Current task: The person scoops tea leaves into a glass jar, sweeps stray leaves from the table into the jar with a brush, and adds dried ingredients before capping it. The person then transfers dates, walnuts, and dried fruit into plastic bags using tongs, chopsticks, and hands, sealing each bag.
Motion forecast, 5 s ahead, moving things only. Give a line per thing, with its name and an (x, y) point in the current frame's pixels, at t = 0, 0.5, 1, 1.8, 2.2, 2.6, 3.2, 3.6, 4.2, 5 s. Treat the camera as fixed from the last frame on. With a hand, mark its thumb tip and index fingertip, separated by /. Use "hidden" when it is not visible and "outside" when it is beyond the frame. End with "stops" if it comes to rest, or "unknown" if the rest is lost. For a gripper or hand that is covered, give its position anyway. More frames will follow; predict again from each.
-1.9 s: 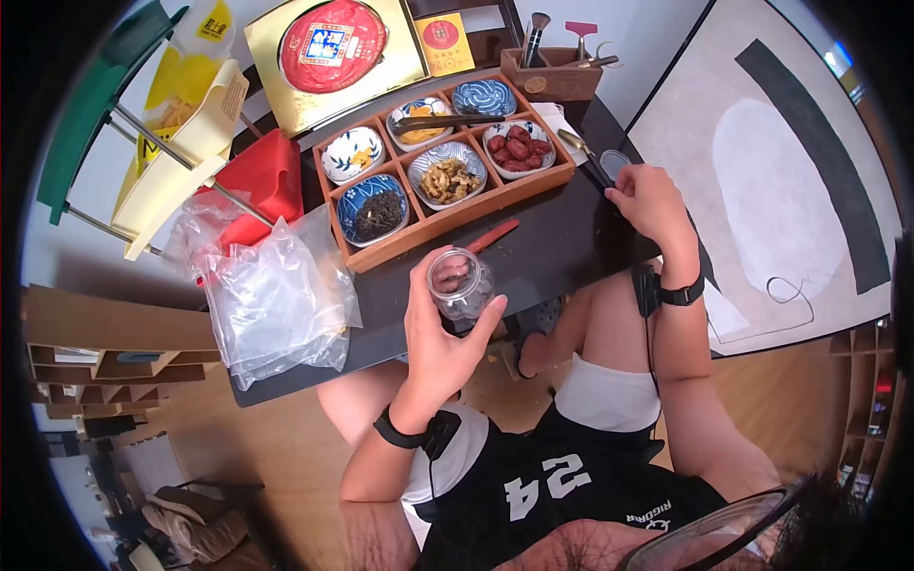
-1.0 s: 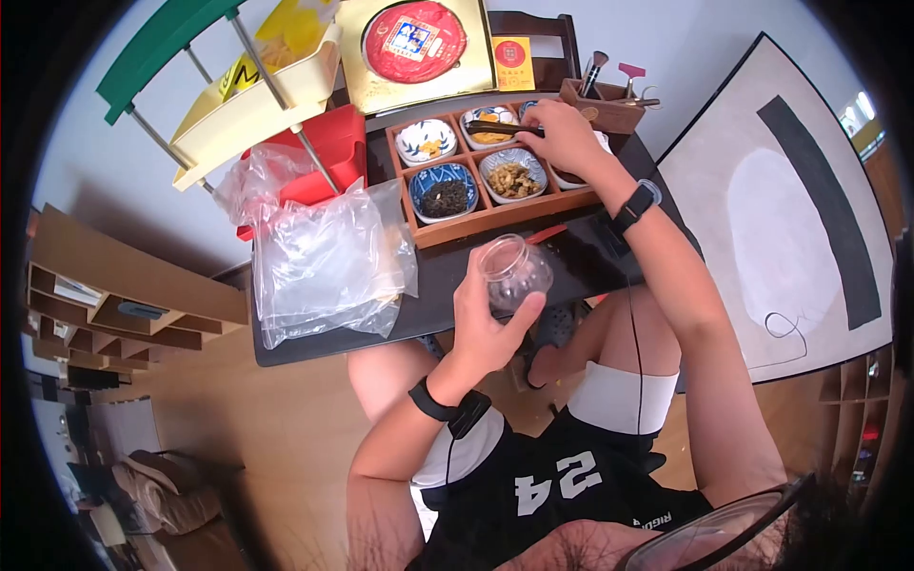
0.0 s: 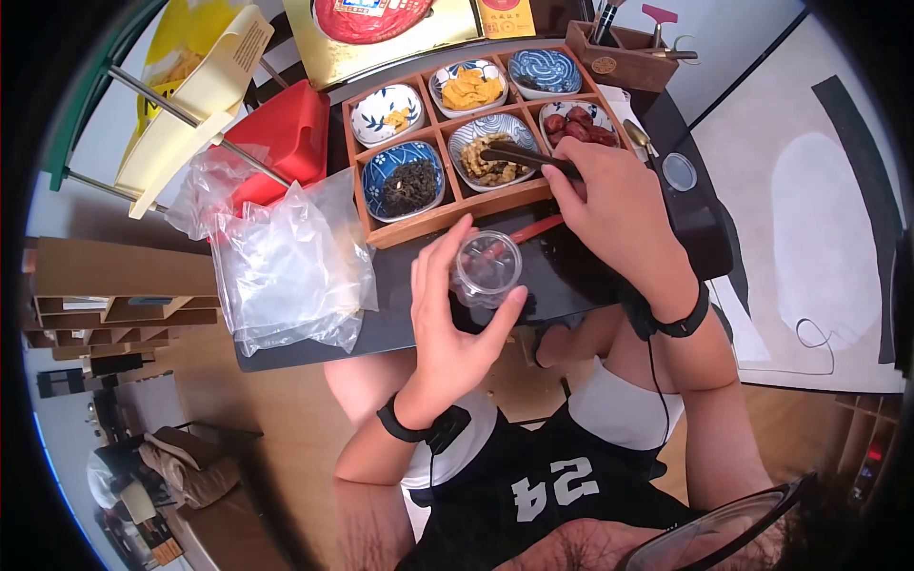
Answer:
small clear glass jar: (486, 268) (463, 254) (465, 260) (473, 288) (496, 285) (485, 271) (460, 271) (439, 275) (434, 278) (427, 282)
dark wooden tongs: (534, 157) (532, 164) (630, 96) (543, 133) (546, 138) (547, 138) (492, 168) (427, 187) (410, 189) (529, 208)
left hand: (508, 290)/(468, 219) (490, 274)/(441, 209) (498, 280)/(446, 225) (491, 310)/(453, 268) (512, 312)/(478, 259) (497, 294)/(465, 247) (484, 291)/(437, 246) (464, 290)/(421, 248) unknown
right hand: (553, 173)/(565, 163) (543, 175)/(555, 170) (632, 111)/(639, 109) (561, 144)/(562, 130) (556, 151)/(564, 135) (559, 151)/(565, 133) (506, 181)/(509, 159) (449, 191)/(456, 174) (435, 191)/(450, 182) (563, 218)/(569, 195)

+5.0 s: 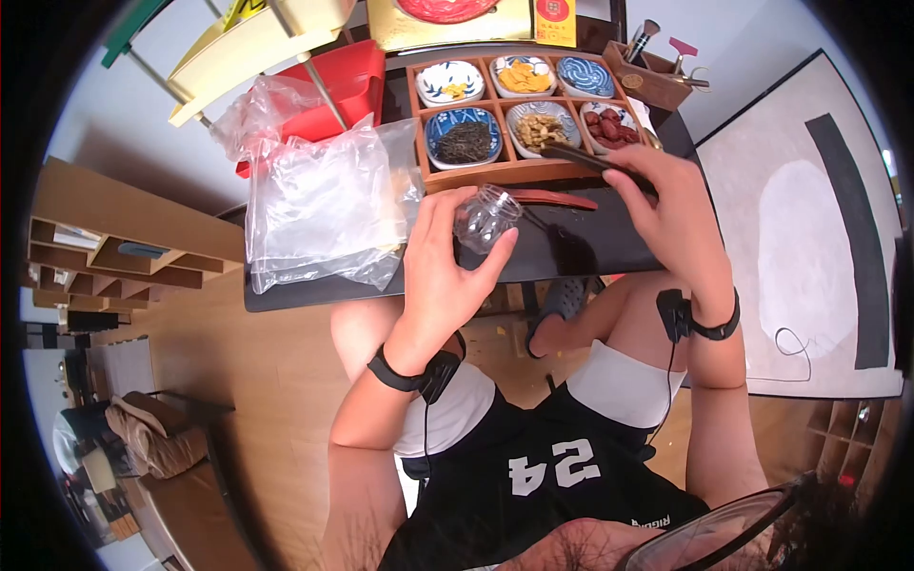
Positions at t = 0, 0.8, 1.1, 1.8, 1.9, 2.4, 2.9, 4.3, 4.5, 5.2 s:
small clear glass jar: (487, 218) (500, 217) (490, 218) (510, 219) (514, 220) (521, 223) (511, 218) (493, 217) (501, 216) (501, 214)
dark wooden tongs: (593, 161) (588, 132) (519, 113) (501, 129) (499, 125) (507, 128) (498, 133) (621, 85) (682, 121) (685, 112)
left hand: (508, 236)/(477, 195) (516, 234)/(490, 189) (507, 237)/(480, 190) (522, 240)/(501, 187) (526, 242)/(505, 188) (532, 243)/(514, 191) (526, 236)/(502, 188) (515, 236)/(483, 181) (521, 237)/(491, 178) (524, 232)/(490, 176)
right hand: (612, 176)/(616, 162) (600, 141)/(598, 129) (531, 126)/(537, 111) (510, 145)/(518, 133) (514, 142)/(522, 131) (516, 142)/(518, 130) (508, 142)/(514, 137) (615, 103)/(615, 90) (680, 134)/(686, 133) (680, 129)/(684, 120)

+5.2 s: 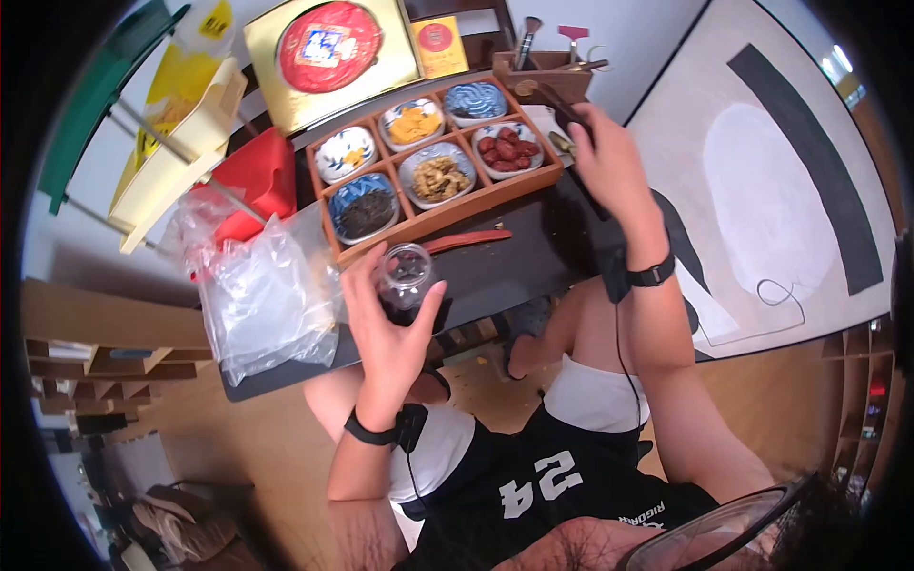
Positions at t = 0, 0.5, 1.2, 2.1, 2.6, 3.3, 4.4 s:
small clear glass jar: (404, 277) (402, 283) (393, 277) (392, 281) (390, 277) stops
dark wooden tongs: (563, 108) (584, 166) (577, 183) stops
metal spoon with black handle: (578, 174) (578, 174) (573, 169) (382, 122) (404, 150) (390, 182) (398, 177)
left hand: (432, 286)/(384, 245) (434, 291)/(382, 251) (421, 285)/(371, 248) (416, 285)/(369, 250) (416, 282)/(369, 245) (417, 286)/(348, 243) (408, 279)/(341, 242)
right hand: (577, 124)/(579, 112) (582, 156)/(593, 151) (578, 187)/(596, 186) (402, 115)/(374, 132) (393, 162)/(387, 157) (390, 188)/(387, 177) (406, 182)/(392, 172)

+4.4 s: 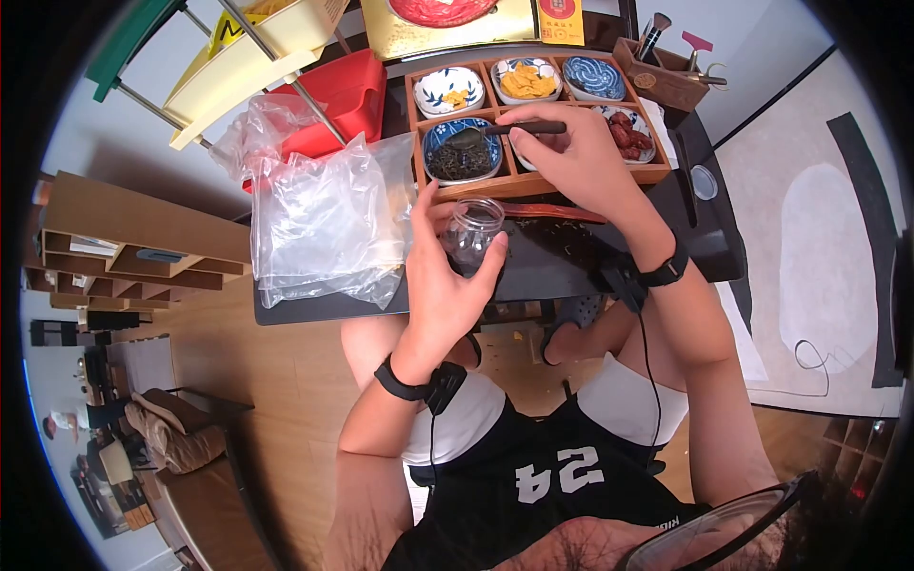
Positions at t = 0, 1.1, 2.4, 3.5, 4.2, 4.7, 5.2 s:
metal spoon with black handle: (511, 130) (514, 143) (530, 115) (507, 139) (525, 151) (511, 124) (508, 140)
left hand: (498, 238)/(435, 181) (498, 229)/(431, 203) (495, 233)/(427, 201) (490, 230)/(416, 189) (497, 230)/(425, 188) (495, 231)/(422, 187) (500, 238)/(433, 181)
right hand: (520, 136)/(505, 122) (523, 136)/(502, 141) (538, 106)/(544, 109) (519, 119)/(507, 130) (538, 137)/(525, 144) (520, 118)/(514, 113) (518, 126)/(506, 135)

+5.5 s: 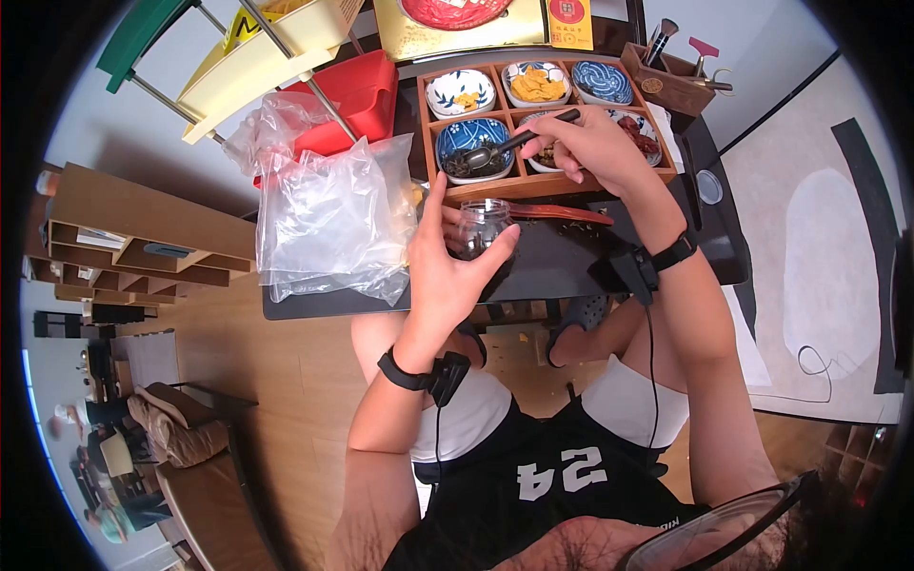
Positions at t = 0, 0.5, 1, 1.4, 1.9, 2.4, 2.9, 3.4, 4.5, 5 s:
small clear glass jar: (483, 230) (466, 221) (468, 221) (482, 230) stops
metal spoon with black handle: (520, 138) (532, 127) (538, 130) (524, 134) (520, 142) (546, 135) (548, 128) (520, 138) (534, 171) (527, 129)
left hand: (504, 234)/(444, 179) (492, 224)/(424, 173) (496, 226)/(426, 173) (504, 235)/(447, 180) stops
right hand: (535, 123)/(520, 135) (558, 105)/(538, 117) (545, 124)/(539, 129) (530, 127)/(527, 130) (533, 126)/(517, 135) (574, 109)/(553, 122) (565, 124)/(553, 119) (531, 134)/(525, 137) (554, 173)/(532, 164) (531, 133)/(531, 122)

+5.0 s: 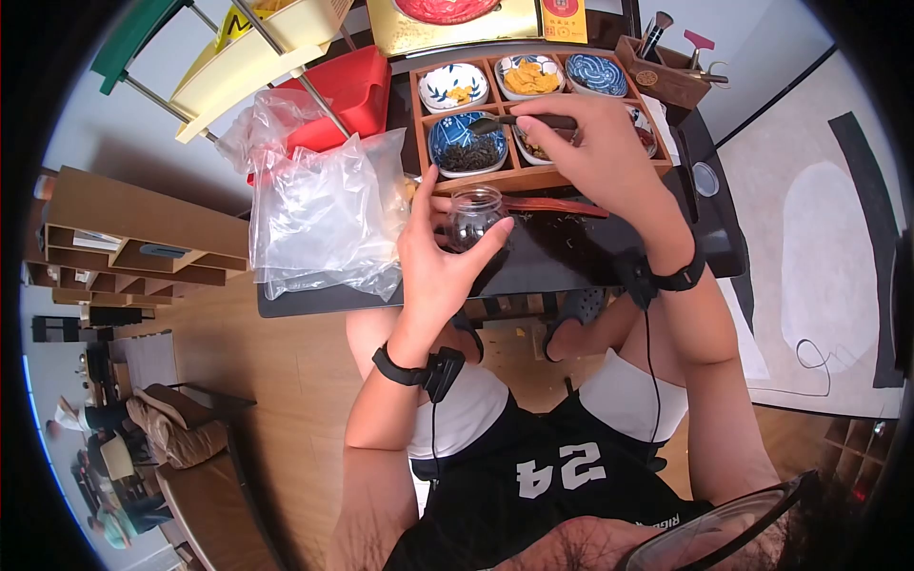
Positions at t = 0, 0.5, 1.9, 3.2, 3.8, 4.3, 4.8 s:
metal spoon with black handle: (520, 121) (523, 123) (534, 130) (517, 127) (514, 138) (534, 143) (515, 126)
right hand: (524, 125)/(524, 114) (533, 123)/(529, 115) (564, 111)/(541, 117) (528, 125)/(518, 118) (531, 124)/(516, 132) (567, 119)/(542, 126) (518, 131)/(513, 119)

